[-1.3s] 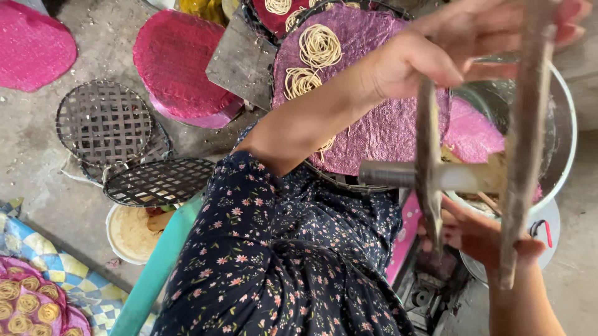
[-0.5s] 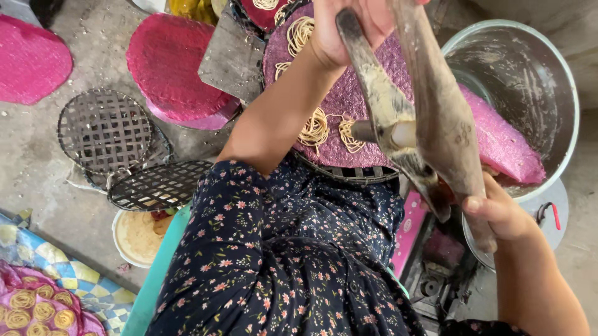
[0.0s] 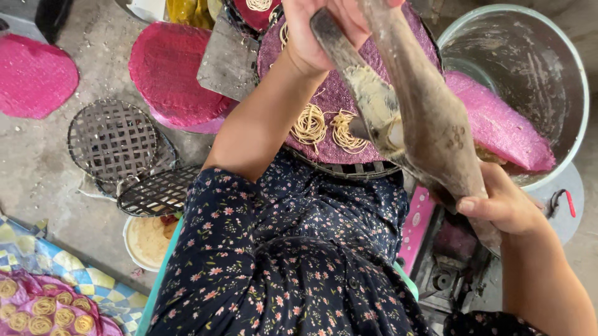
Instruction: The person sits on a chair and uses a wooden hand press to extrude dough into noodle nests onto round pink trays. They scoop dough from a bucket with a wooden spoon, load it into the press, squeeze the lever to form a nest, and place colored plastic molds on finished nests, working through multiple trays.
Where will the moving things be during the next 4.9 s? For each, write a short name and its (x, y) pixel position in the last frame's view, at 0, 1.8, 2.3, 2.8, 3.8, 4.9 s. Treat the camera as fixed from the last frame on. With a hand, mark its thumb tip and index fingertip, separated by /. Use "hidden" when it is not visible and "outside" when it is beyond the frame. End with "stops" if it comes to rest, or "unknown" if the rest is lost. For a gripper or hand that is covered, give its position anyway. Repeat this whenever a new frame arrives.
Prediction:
wooden press half with metal barrel: (381, 121) (361, 63) (344, 57) (332, 61) (384, 49) (363, 5)
wooden press half with plunger: (434, 126) (404, 48) (398, 63) (380, 72) (428, 61) (410, 7)
left hand: outside/(364, 28) outside unknown
right hand: (466, 207)/(440, 169) (442, 105)/(426, 99) (445, 129)/(431, 127) (427, 138)/(420, 128) (448, 132)/(434, 122) (447, 53)/(441, 67)

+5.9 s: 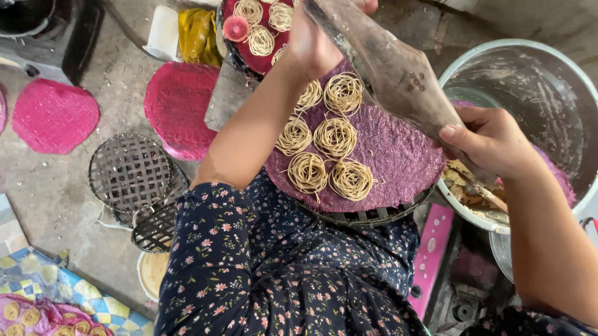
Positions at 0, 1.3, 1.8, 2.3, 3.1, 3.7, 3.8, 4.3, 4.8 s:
wooden press half with metal barrel: (355, 70) (410, 153) (406, 155) (404, 164) (431, 173) (519, 186) (495, 189) (282, 233) (220, 226)
wooden press half with plunger: (402, 79) (446, 150) (442, 153) (439, 169) (462, 166) (561, 185) (539, 180) (242, 210) (190, 213)
right hand: (444, 130)/(440, 124) (484, 198)/(460, 193) (483, 210)/(468, 210) (479, 222)/(472, 201) (489, 226)/(477, 208) (547, 263)/(511, 248) (523, 271)/(489, 247) (312, 280)/(300, 237) (353, 159)/(341, 152)

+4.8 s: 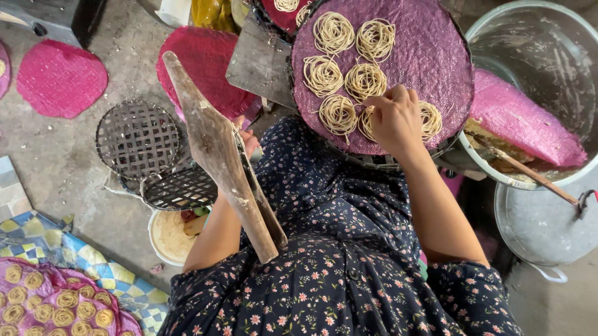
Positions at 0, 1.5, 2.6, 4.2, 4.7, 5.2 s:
wooden press half with metal barrel: (245, 166) (234, 166) (235, 167) (437, 139) (301, 120) (304, 127)
wooden press half with plunger: (217, 149) (204, 154) (204, 153) outside (393, 187) (380, 191)
left hand: (265, 138)/(242, 115) (266, 144)/(243, 131) (270, 147)/(249, 139) (442, 146)/(475, 112) (333, 153)/(339, 133) (329, 160)/(341, 140)
right hand: (378, 109)/(366, 102) (373, 109)/(359, 103) (506, 143)/(506, 137) outside (471, 185)/(498, 160) (401, 215)/(421, 195)

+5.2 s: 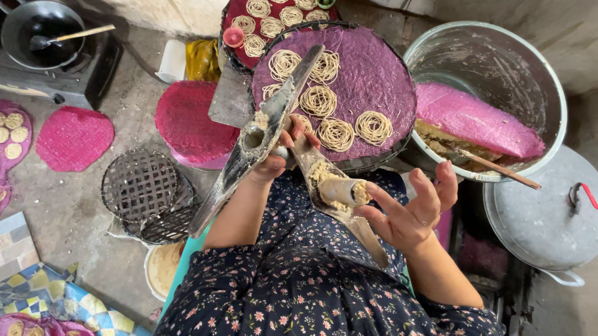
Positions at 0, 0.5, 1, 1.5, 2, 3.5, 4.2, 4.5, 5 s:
wooden press half with metal barrel: (254, 138) (257, 143) (233, 130) (79, 138) (78, 134) (76, 122) (67, 81) (89, 81) (20, 84)
wooden press half with plunger: (332, 189) (336, 196) (322, 183) (185, 180) (170, 196) (159, 212) (175, 163) (225, 152) (221, 126)
left hand: (281, 165)/(289, 147) (279, 171)/(289, 154) (253, 152)/(261, 130) (72, 158)/(100, 124) (70, 163)/(102, 143) (62, 159)/(99, 138) (48, 112)/(90, 84) (85, 106)/(126, 75) (30, 93)/(62, 58)
right hand: (355, 211)/(370, 189) (357, 228)/(374, 203) (415, 192)/(428, 150) (443, 166)/(440, 165) (424, 125)/(419, 127) (400, 160)/(396, 164) (402, 187)/(401, 182) (447, 183)/(452, 182) (521, 159)/(520, 159)

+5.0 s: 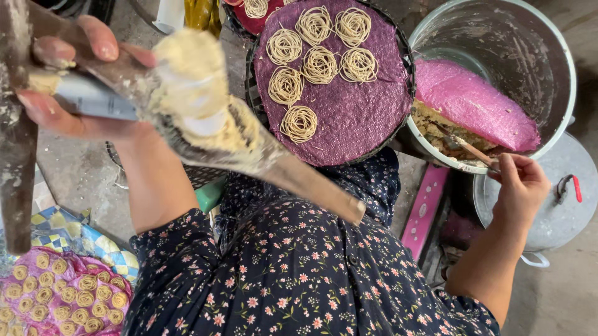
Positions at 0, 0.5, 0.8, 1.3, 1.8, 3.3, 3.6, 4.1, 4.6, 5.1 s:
wooden press half with metal barrel: (19, 98) (339, 103) (387, 144) (368, 147) (354, 148) (388, 123) (399, 124) (403, 122) (403, 126) (411, 120)
wooden press half with plunger: (210, 126) (416, 124) (433, 152) (410, 155) (398, 157) (433, 135) (443, 135) (449, 134) (450, 137) (455, 131)
wooden spoon: (481, 156) (469, 150) (460, 153) (501, 163) (465, 156) (487, 163) (477, 170) (476, 161) (456, 167) (480, 166)
left hand: (29, 103)/(53, 70) (356, 114)/(364, 32) (389, 159)/(411, 112) (379, 160)/(391, 113) (361, 163)/(373, 130) (398, 135)/(410, 94) (408, 137)/(422, 90) (412, 136)/(428, 93) (411, 139)/(427, 94) (419, 131)/(432, 88)
right hand: (506, 155)/(505, 155) (463, 144)/(475, 151) (453, 153)/(468, 158) (496, 154)/(496, 165) (465, 144)/(459, 139) (487, 166)/(487, 171) (483, 175)/(483, 181) (477, 164)/(478, 167) (454, 168)/(453, 165) (483, 168)/(483, 171)

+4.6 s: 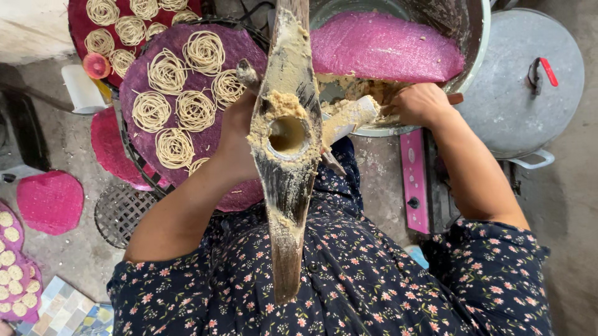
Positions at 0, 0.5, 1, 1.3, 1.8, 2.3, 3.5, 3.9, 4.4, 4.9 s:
wooden press half with metal barrel: (287, 135) (291, 125) (285, 130) (283, 127) (322, 71) (363, 58) (365, 32) (374, 48) (345, 14) (354, 33)
wooden press half with plunger: (336, 123) (339, 114) (335, 116) (332, 120) (347, 96) (337, 100) (348, 84) (350, 96) (368, 83) (368, 80)
wooden spoon: (406, 106) (431, 93) (393, 108) (397, 105) (471, 59) (502, 13) outside (482, 4) (470, 54) (522, 35)
left hand: (302, 142)/(292, 94) (306, 131)/(294, 85) (300, 135)/(288, 92) (300, 137)/(286, 88) (319, 84)/(319, 62) (344, 51)/(351, 38) (349, 34)/(349, 22) (355, 44)/(358, 33) (343, 14)/(337, 7) (343, 32)/(345, 29)
right hand: (403, 111)/(401, 108) (432, 96)/(434, 99) (386, 111)/(392, 109) (390, 109)/(391, 105) (503, 85)/(496, 68) (434, 38)/(431, 24) outside (401, 35)/(410, 30) (453, 59)/(475, 45) (481, 42)/(501, 26)

